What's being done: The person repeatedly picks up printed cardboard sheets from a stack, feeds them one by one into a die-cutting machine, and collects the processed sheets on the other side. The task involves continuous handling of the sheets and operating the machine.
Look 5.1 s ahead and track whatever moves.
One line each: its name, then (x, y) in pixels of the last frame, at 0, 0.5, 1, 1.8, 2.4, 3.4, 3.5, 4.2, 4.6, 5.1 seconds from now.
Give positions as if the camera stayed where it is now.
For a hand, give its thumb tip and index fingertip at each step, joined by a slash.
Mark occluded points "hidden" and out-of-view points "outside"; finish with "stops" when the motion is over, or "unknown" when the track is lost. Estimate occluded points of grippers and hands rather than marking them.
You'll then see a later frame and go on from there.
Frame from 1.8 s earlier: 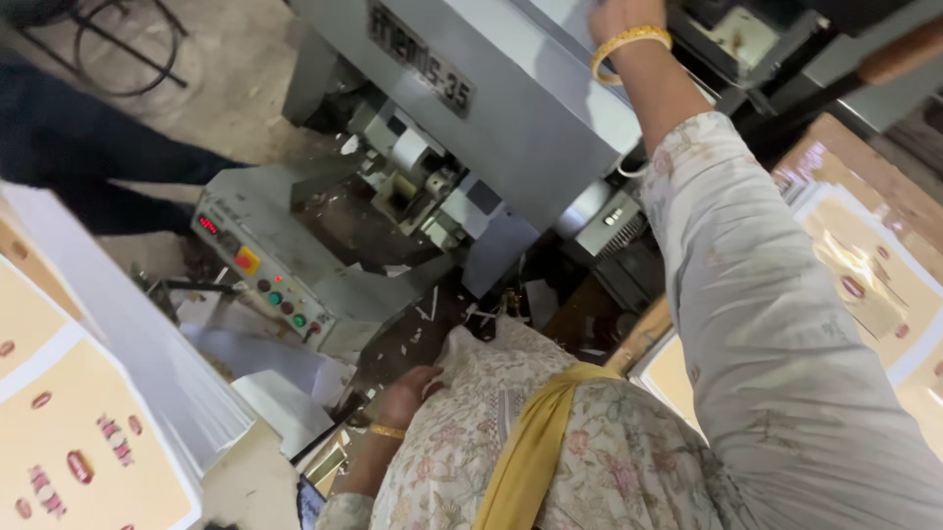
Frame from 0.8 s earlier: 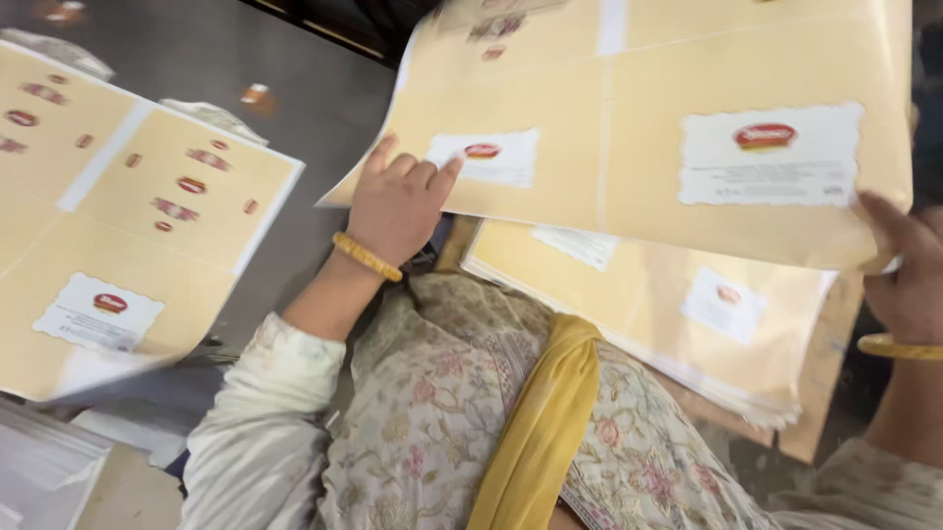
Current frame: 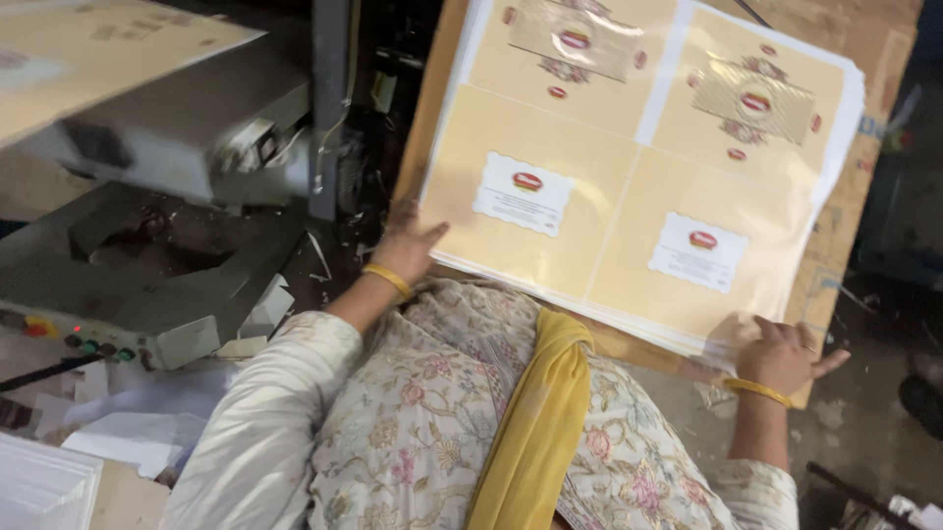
cream printed cardboard sheet: (88, 56) outside outside outside (699, 119) outside outside outside outside hidden
left hand: (431, 247)/(449, 223) (385, 262)/(381, 233) (335, 353)/(332, 341) (258, 148)/(196, 103) (460, 204)/(473, 191) (351, 261)/(336, 229) (317, 287)/(302, 262) (280, 299)/(271, 281) (266, 91)/(206, 15) (486, 157)/(499, 147)
right hand: (761, 335)/(755, 319) (465, 89)/(438, 60) outside (639, 21)/outside (773, 297)/(775, 270) (364, 30)/outside outside outside outside (927, 264)/(904, 230)

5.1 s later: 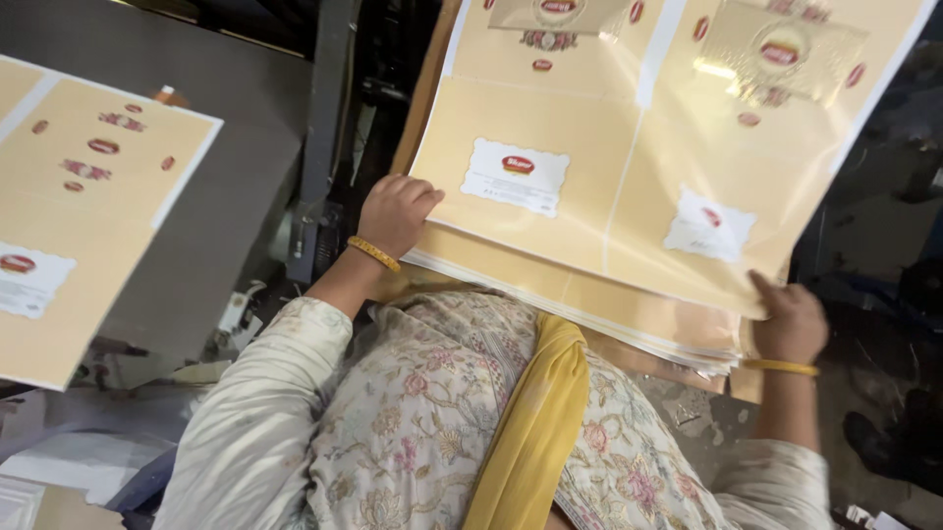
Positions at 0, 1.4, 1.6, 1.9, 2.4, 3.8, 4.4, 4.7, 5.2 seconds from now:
cream printed cardboard sheet: (641, 118) outside outside outside outside hidden hidden hidden hidden
cream printed cardboard sheet: (71, 213) outside outside outside (475, 43) (570, 12) stops
left hand: (425, 205)/(437, 197) (292, 352)/(287, 334) (305, 368)/(295, 353) (271, 318)/(264, 302) (316, 118)/(310, 55) (325, 250)/(309, 212) (281, 350)/(275, 337) (262, 273)/(246, 245) (336, 116)/(334, 97)
right hand: (770, 306)/(752, 279) outside outside outside (755, 97)/(717, 54) (403, 95)/(368, 60) outside outside (852, 128)/(824, 75)

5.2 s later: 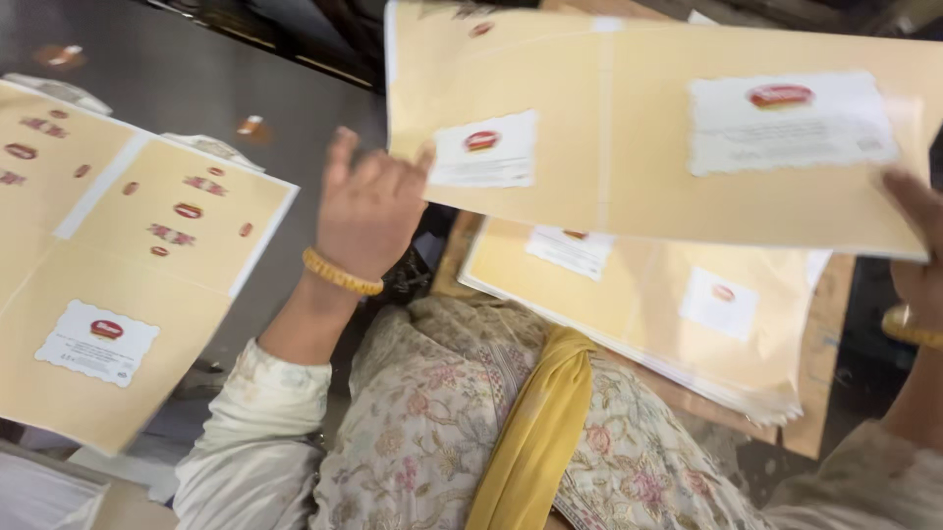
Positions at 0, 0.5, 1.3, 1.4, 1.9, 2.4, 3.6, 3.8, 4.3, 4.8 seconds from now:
cream printed cardboard sheet: (634, 125) (702, 209) (691, 153) (691, 153) (691, 153) (691, 153) hidden hidden hidden hidden
cream printed cardboard sheet: (118, 258) (118, 258) (180, 9) outside outside outside (736, 169) stops
cream printed cardboard sheet: hidden hidden hidden outside outside outside outside outside (157, 155) outside
left hand: (420, 191)/(421, 176) (477, 270)/(479, 270) (425, 275)/(424, 249) (382, 288)/(379, 264) (346, 375)/(344, 363) (372, 234)/(350, 192) (504, 280)/(514, 244) (503, 281)/(506, 242) (374, 321)/(366, 307) (388, 351)/(383, 339)
right hand: (864, 243)/(840, 198) (760, 383)/(756, 353) (529, 145)/(509, 121) (449, 79)/(422, 38) outside (486, 14)/outside (777, 369)/(778, 351) (721, 280)/(718, 258) outside outside

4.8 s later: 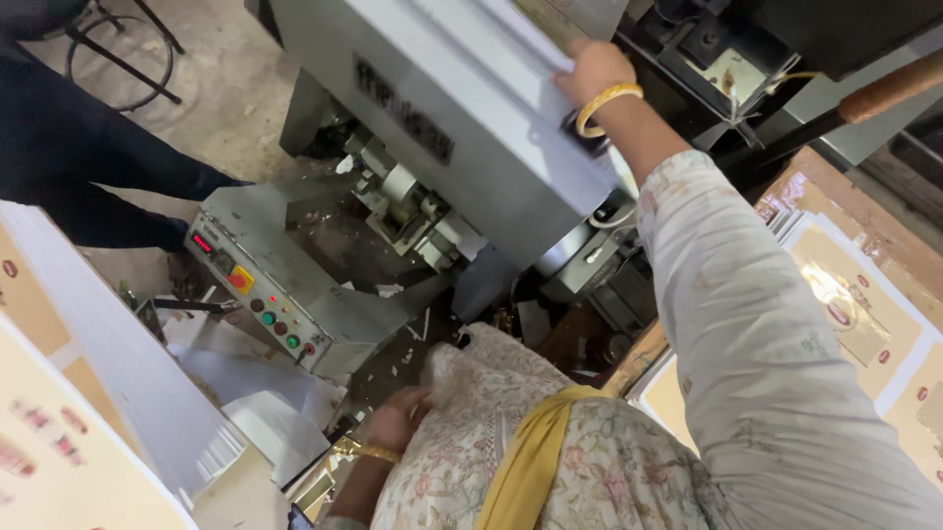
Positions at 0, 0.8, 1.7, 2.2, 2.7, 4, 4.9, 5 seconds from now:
cream printed cardboard sheet: (553, 22) (871, 340) (850, 404) (812, 445) stops
left hand: (430, 405)/(431, 391) (636, 354)/(640, 344) (608, 388)/(635, 367) (606, 395)/(626, 381) (605, 415)/(629, 391) (587, 392)/(608, 380) (585, 412)/(611, 391) (585, 413)/(610, 392)
right hand: (559, 73)/(576, 51) outside (813, 481)/(872, 442) (800, 469)/(852, 438) outside outside outside outside

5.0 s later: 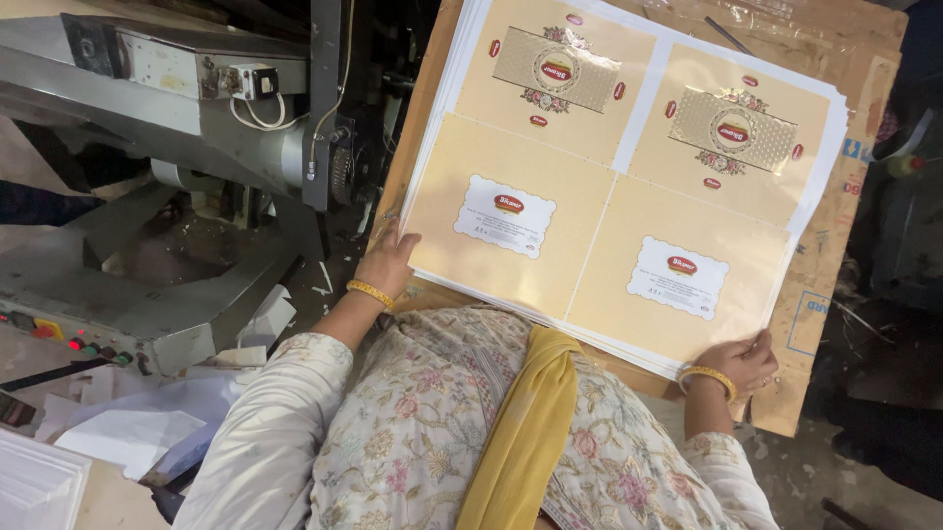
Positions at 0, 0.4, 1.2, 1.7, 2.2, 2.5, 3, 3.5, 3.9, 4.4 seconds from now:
right hand: (750, 340)/(765, 332) (753, 345)/(767, 338) (753, 353)/(766, 347) (753, 345)/(767, 339) (754, 347)/(766, 340) (753, 349)/(765, 342) (752, 350)/(765, 343) (746, 351)/(761, 348) (744, 358)/(760, 358) (743, 363)/(761, 364)

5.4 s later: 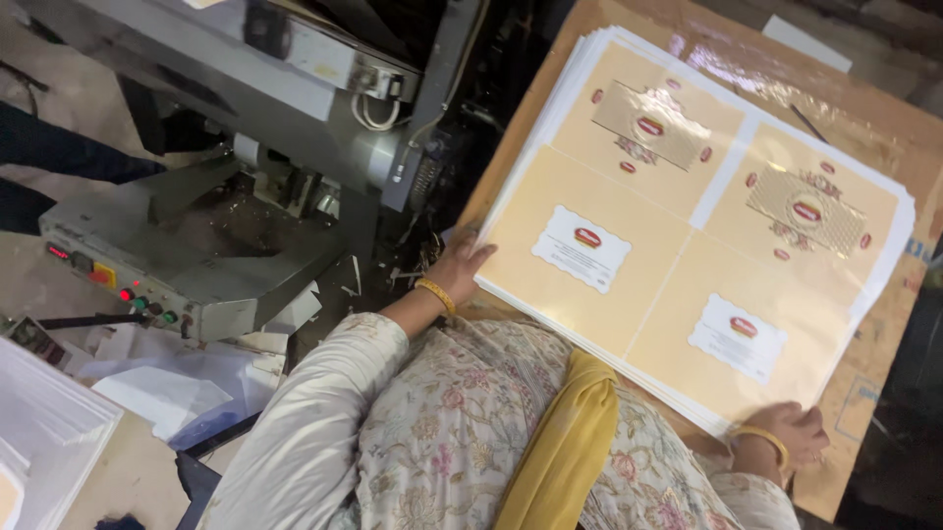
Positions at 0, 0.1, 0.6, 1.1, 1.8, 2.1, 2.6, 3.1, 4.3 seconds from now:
cream printed cardboard sheet: outside outside outside outside outside outside outside outside (706, 233)
left hand: (473, 273)/(493, 245) (475, 279)/(488, 240) (341, 322)/(338, 312) (350, 329)/(350, 328) (332, 324)/(334, 324) (336, 324)/(341, 319) (326, 339)/(328, 324) (334, 318)/(331, 304) (499, 260)/(516, 251)
right hand: (798, 402)/(817, 411) (799, 397)/(824, 407) (676, 269)/(706, 249) (483, 253)/(478, 235) (495, 259)/(498, 251) (466, 221)/(468, 207) outside outside (792, 435)/(795, 405)

